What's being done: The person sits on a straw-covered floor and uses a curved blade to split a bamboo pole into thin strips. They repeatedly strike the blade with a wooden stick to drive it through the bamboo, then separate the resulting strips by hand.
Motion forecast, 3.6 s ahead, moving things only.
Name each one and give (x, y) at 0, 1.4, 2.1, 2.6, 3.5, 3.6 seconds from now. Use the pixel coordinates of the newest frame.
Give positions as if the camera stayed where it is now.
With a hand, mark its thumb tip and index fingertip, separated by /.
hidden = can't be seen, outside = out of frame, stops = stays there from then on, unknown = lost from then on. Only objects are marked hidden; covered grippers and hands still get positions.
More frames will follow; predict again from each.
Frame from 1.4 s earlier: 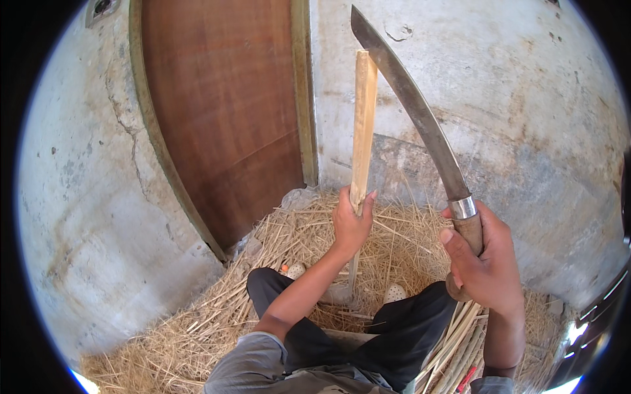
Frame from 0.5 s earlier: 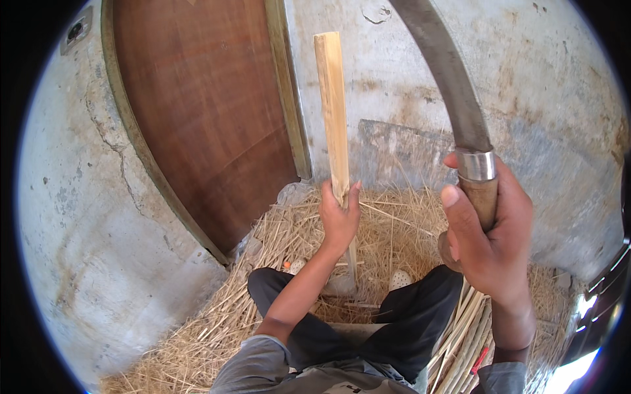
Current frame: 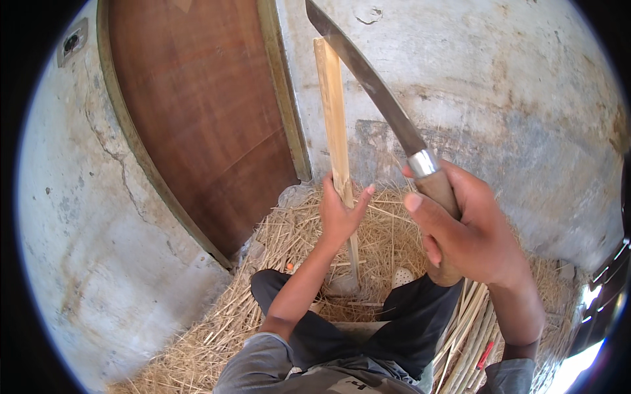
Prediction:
curved machete with wooden handle: (408, 136) (259, 101) (187, 105) (197, 97) (233, 76) (241, 74)
long pale bamboo slat: (339, 158) (347, 172) (321, 171) (323, 168) (327, 164) (331, 163)
thick round wooden stick: hidden hidden (440, 333) (443, 329) (504, 268) (512, 260)
left hand: (364, 187)/(335, 171) (220, 197)/(190, 154) (148, 185)/(137, 153) (156, 166)/(151, 132) (180, 140)/(179, 103) (185, 135)/(184, 98)
right hand: (408, 198)/(408, 191) (432, 191)/(441, 153) (441, 359)/(453, 360) (432, 346)/(438, 346) (488, 276)/(500, 268) (499, 259)/(514, 247)

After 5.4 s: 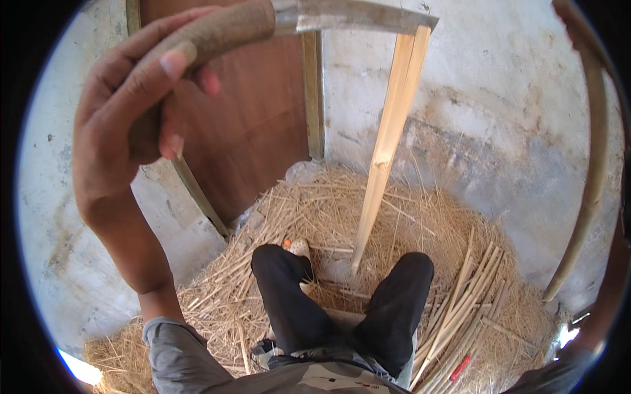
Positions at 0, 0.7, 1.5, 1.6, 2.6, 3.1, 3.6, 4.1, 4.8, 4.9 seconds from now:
curved machete with wooden handle: (299, 15) (291, 70) (294, 133) (295, 134) (316, 158) (309, 157) (313, 163) (315, 191) (329, 219) (331, 222)
long pale bamboo slat: (383, 160) (363, 166) (357, 163) (359, 163) (375, 165) (370, 163) (373, 167) (380, 166) (389, 156) (390, 155)
thick round wooden stick: (598, 138) (516, 164) (526, 143) (536, 131) (471, 216) (472, 215) (561, 169) (527, 185) (489, 194) (453, 233)
left hand: (158, 50)/(181, 25) (188, 106)/(211, 72) (212, 155)/(224, 122) (216, 156)/(227, 122) (247, 187)/(257, 155) (237, 187)/(245, 154) (247, 194)/(255, 159) (265, 222)/(272, 192) (296, 255)/(297, 230) (298, 260)/(300, 234)
right hand: (499, 26)/(498, 22) (493, 111)/(491, 96) (480, 121)/(479, 94) (493, 107)/(493, 83) (445, 206)/(449, 182) (452, 183)/(456, 164) (501, 124)/(506, 118) (496, 153)/(505, 133) (455, 167)/(467, 152) (429, 203)/(439, 186)

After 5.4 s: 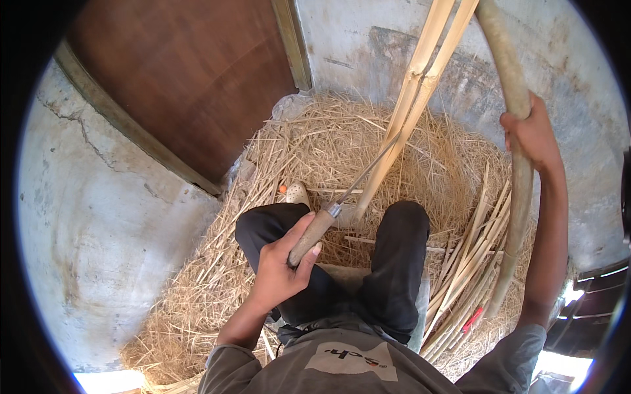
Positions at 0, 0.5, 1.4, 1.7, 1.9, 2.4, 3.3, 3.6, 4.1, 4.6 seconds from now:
curved machete with wooden handle: (342, 200) (337, 200) (335, 208) (329, 209) (337, 211) (337, 217) (331, 225) (335, 228) stops
long pale bamboo slat: (422, 81) (400, 74) (378, 72) (369, 72) (384, 73) (389, 81) (354, 95) (371, 97) (378, 96) (371, 91)
thick round wooden stick: (522, 158) (478, 177) (420, 198) (464, 150) (423, 211) (426, 203) (412, 209) (425, 208) (437, 182) (414, 220)
left hand: (315, 250)/(310, 215) (316, 245)/(311, 218) (318, 246)/(313, 225) (314, 246)/(309, 225) (316, 246)/(312, 226) (321, 252)/(316, 233) (318, 259)/(312, 240) (321, 260)/(315, 242) (322, 260)/(318, 244) (327, 260)/(321, 243)
right hand: (497, 120)/(502, 97) (453, 153)/(460, 135) (400, 182)/(405, 166) (439, 144)/(444, 132) (405, 196)/(413, 186) (409, 203)/(414, 189) (404, 209)/(407, 198) (400, 206)/(404, 192) (414, 181)/(420, 168) (403, 219)/(412, 211)

